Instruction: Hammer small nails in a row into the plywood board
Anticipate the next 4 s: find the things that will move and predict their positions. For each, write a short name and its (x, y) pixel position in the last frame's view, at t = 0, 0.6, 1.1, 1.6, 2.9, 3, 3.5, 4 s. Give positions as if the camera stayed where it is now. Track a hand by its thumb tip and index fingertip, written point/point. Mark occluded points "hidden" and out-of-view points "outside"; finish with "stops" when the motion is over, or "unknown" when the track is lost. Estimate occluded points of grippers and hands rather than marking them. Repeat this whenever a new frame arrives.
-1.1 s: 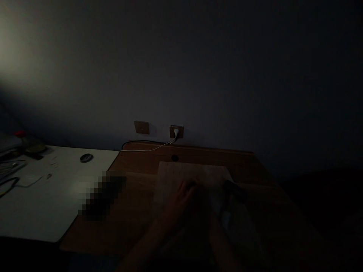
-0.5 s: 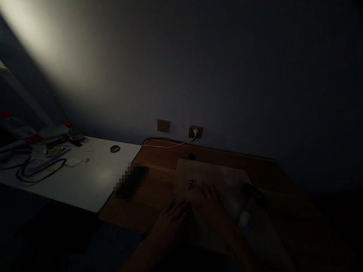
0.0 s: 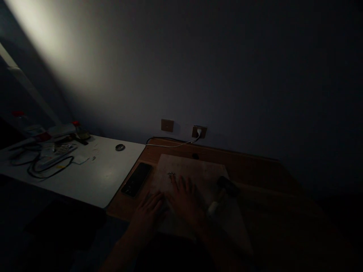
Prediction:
plywood board: (196, 196) (179, 190) (199, 199) (220, 206) stops
black-headed mallet: (223, 192) (223, 192) (223, 192) (260, 209) (215, 182) stops
left hand: (166, 212)/(168, 201) (150, 204)/(153, 190) (173, 219)/(177, 201) (184, 189)/(185, 183) (185, 184)/(187, 186) (186, 183)/(188, 185) (189, 169)/(193, 170) (190, 171)/(193, 171)
right hand: (166, 194)/(172, 176) (171, 191)/(172, 179) (214, 217)/(205, 201) (252, 222)/(257, 219) (215, 195)/(215, 189) (215, 196)/(215, 189) (217, 196)/(216, 189) (215, 194)/(213, 188)

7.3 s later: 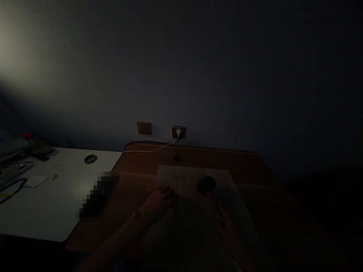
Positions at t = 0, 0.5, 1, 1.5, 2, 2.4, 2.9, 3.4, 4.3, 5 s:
black-headed mallet: (210, 195) (211, 196) (210, 196) (210, 195) (200, 183) (194, 179) (197, 183) (212, 190) stops
left hand: (172, 201)/(174, 201) (183, 182)/(190, 181) (181, 176)/(187, 177) (183, 175)/(188, 177) (180, 176)/(187, 170) (179, 177)/(183, 169) (174, 179)/(174, 173) (168, 196)/(168, 198) (185, 176)/(190, 176) (185, 176)/(190, 176)
right hand: (212, 211)/(212, 204) (213, 215)/(215, 205) (212, 215)/(214, 207) (213, 216)/(213, 205) (202, 199)/(201, 190) (196, 192)/(195, 186) (200, 196)/(199, 190) (215, 205)/(213, 199) (217, 210)/(216, 201) (216, 210)/(216, 200)

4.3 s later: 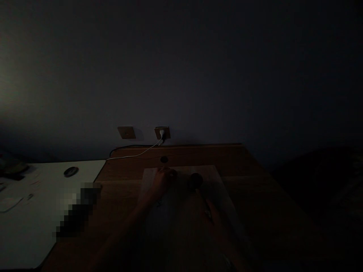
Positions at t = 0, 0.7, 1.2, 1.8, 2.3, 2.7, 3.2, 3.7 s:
black-headed mallet: (200, 190) (199, 190) (187, 180) (184, 181) (188, 182) (206, 187) stops
left hand: (171, 177)/(176, 177) (171, 178)/(176, 177) (172, 178)/(176, 168) (170, 178)/(174, 167) (155, 204)/(164, 203) (161, 201)/(166, 203) (178, 176)/(183, 177) (179, 177)/(183, 177)
right hand: (202, 208)/(203, 199) (202, 208)/(203, 198) (189, 195)/(190, 188) (186, 195)/(187, 187) (188, 196)/(190, 188) (206, 202)/(207, 194) (207, 206)/(208, 198) (207, 205)/(207, 197)

